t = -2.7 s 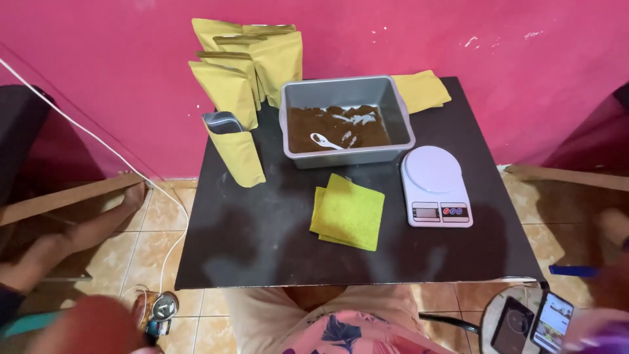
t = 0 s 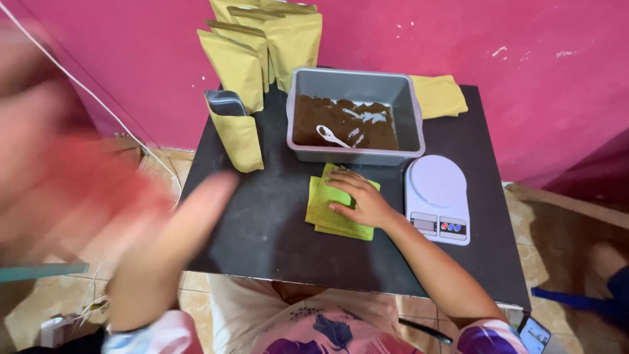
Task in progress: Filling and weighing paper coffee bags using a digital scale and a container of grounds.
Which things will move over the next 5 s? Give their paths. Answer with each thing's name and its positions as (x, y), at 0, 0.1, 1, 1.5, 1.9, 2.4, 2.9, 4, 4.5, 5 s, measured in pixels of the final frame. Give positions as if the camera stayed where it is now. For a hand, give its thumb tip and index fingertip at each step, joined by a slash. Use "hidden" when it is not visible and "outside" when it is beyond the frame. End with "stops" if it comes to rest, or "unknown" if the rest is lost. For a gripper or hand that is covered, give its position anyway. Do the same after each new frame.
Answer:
green folded cloth: (341, 204) (341, 204) (330, 208) (335, 204) (271, 234) (238, 250) stops
open yellow paper coffee bag: (236, 133) (236, 133) (233, 124) (238, 126) (238, 126) (238, 126) (238, 126) (231, 112) (233, 112) (249, 116)
left hand: (249, 121)/(93, 18) (262, 134)/(150, 63) (265, 148)/(201, 118) (310, 182)/(284, 162) (286, 269)/(282, 250) (206, 109)/(189, 94) (223, 131)/(187, 134) (267, 129)/(203, 121) (272, 130)/(207, 118) (281, 138)/(223, 123)
right hand: (327, 207)/(325, 185) (330, 203)/(327, 182) (317, 213)/(319, 184) (342, 178)/(339, 170) (335, 185)/(333, 178) (316, 200)/(314, 191) (294, 250)/(281, 233) (334, 193)/(334, 171) (341, 190)/(348, 162) unknown

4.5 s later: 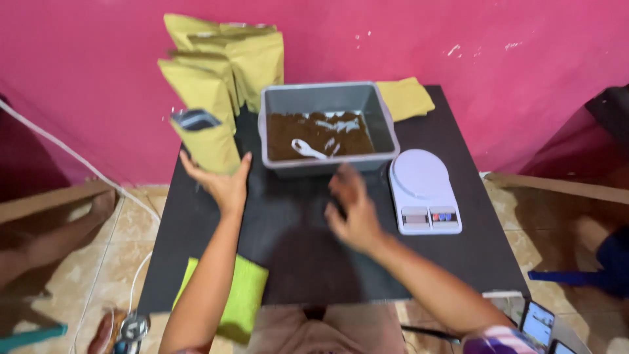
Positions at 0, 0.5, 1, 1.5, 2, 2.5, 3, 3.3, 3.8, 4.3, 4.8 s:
open yellow paper coffee bag: (207, 142) (225, 144) (216, 138) stops
left hand: (251, 155)/(181, 151) (261, 162)/(199, 154) (254, 159)/(188, 153) (255, 158)/(188, 151) (252, 163)/(190, 151) stops

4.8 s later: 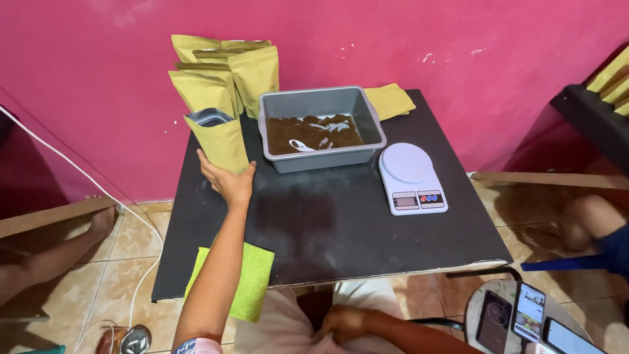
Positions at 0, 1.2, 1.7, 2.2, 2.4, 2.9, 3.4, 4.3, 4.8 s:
open yellow paper coffee bag: (219, 141) (217, 142) (215, 140) (202, 142) (206, 144) (212, 142) (213, 142) (199, 143) (199, 141)
gray plastic tub of coffee grounds: (320, 128) (320, 128) (323, 132) (323, 181) (321, 181) (327, 176) stops
white plastic spoon: (301, 147) (301, 147) (301, 147) (301, 147) (301, 147) (310, 198) (316, 186) (273, 165) (278, 181)
left hand: (253, 163)/(198, 151) (249, 162)/(194, 151) (245, 159)/(191, 144) (235, 154)/(184, 147) (238, 153)/(187, 147) (241, 155)/(194, 147) (239, 156)/(193, 147) (230, 152)/(178, 150) (230, 152)/(178, 149)
right hand: (341, 338)/(320, 340) (336, 338)/(322, 340) (328, 166)/(323, 160) (337, 223)/(332, 219) (334, 223)/(331, 217) (328, 204)/(333, 203) (330, 185)/(335, 179) (264, 153)/(266, 151) (266, 162)/(268, 165)

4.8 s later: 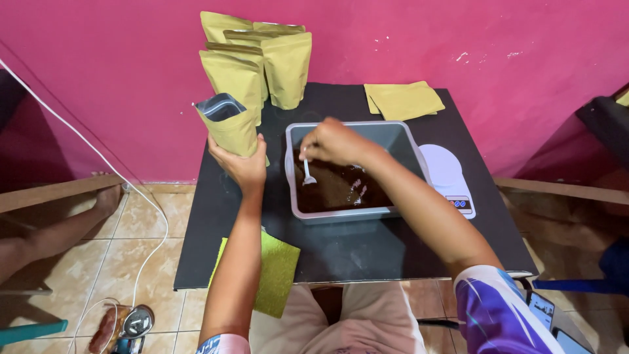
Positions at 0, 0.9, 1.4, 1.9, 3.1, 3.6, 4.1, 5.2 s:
open yellow paper coffee bag: (230, 125) (232, 126) (234, 124) (225, 127) (387, 144) (390, 133) (408, 111) (371, 89)
white plastic spoon: (307, 172) (318, 179) (312, 192) stops
left hand: (260, 138)/(209, 132) (259, 139)/(209, 132) (263, 137)/(210, 130) (259, 140)/(213, 118) (263, 126)/(253, 117) (311, 93)/(295, 71) (398, 167)/(370, 95) (378, 132)/(345, 93)
right hand: (302, 152)/(303, 155) (327, 168)/(326, 161) (322, 148)/(324, 138) (288, 161)/(285, 116) (428, 138)/(393, 117) (417, 116)/(391, 109) (404, 112)/(381, 104) (380, 102)/(388, 97)

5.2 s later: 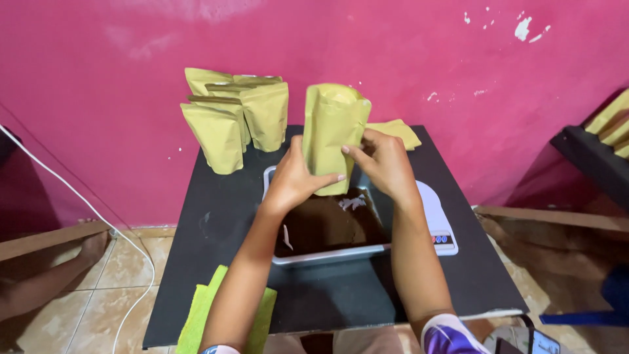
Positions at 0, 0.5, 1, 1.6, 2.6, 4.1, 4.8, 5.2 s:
open yellow paper coffee bag: (332, 139) (324, 152) (335, 168) (332, 155) (335, 124) (321, 150) (333, 153) (335, 153)
left hand: (341, 178)/(309, 142) (299, 142)/(298, 132) (307, 148)/(309, 147) (308, 153)/(309, 148) (305, 152)/(302, 142) (294, 184)/(291, 167) (279, 168)/(274, 153) (310, 185)/(306, 171)
right hand: (342, 150)/(350, 145) (350, 158)/(349, 155) (359, 143)/(355, 137) (364, 138)/(363, 135) (351, 148)/(351, 145) (345, 169)/(347, 175) (355, 174)/(352, 172) (356, 171)/(356, 170)

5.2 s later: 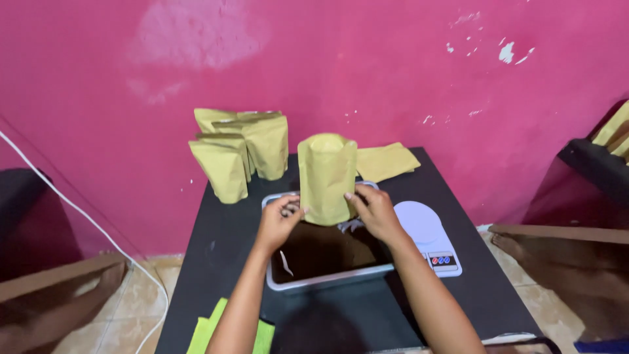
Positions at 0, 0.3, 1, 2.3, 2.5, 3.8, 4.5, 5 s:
open yellow paper coffee bag: (327, 179) (326, 179) (326, 175) (318, 179) (314, 177) (322, 188) (314, 184) (321, 187)
right hand: (346, 195)/(347, 194) (342, 203)/(343, 200) (345, 208)/(345, 210) (344, 209)/(342, 208) (346, 206)/(342, 206) (345, 205)/(344, 208) stops

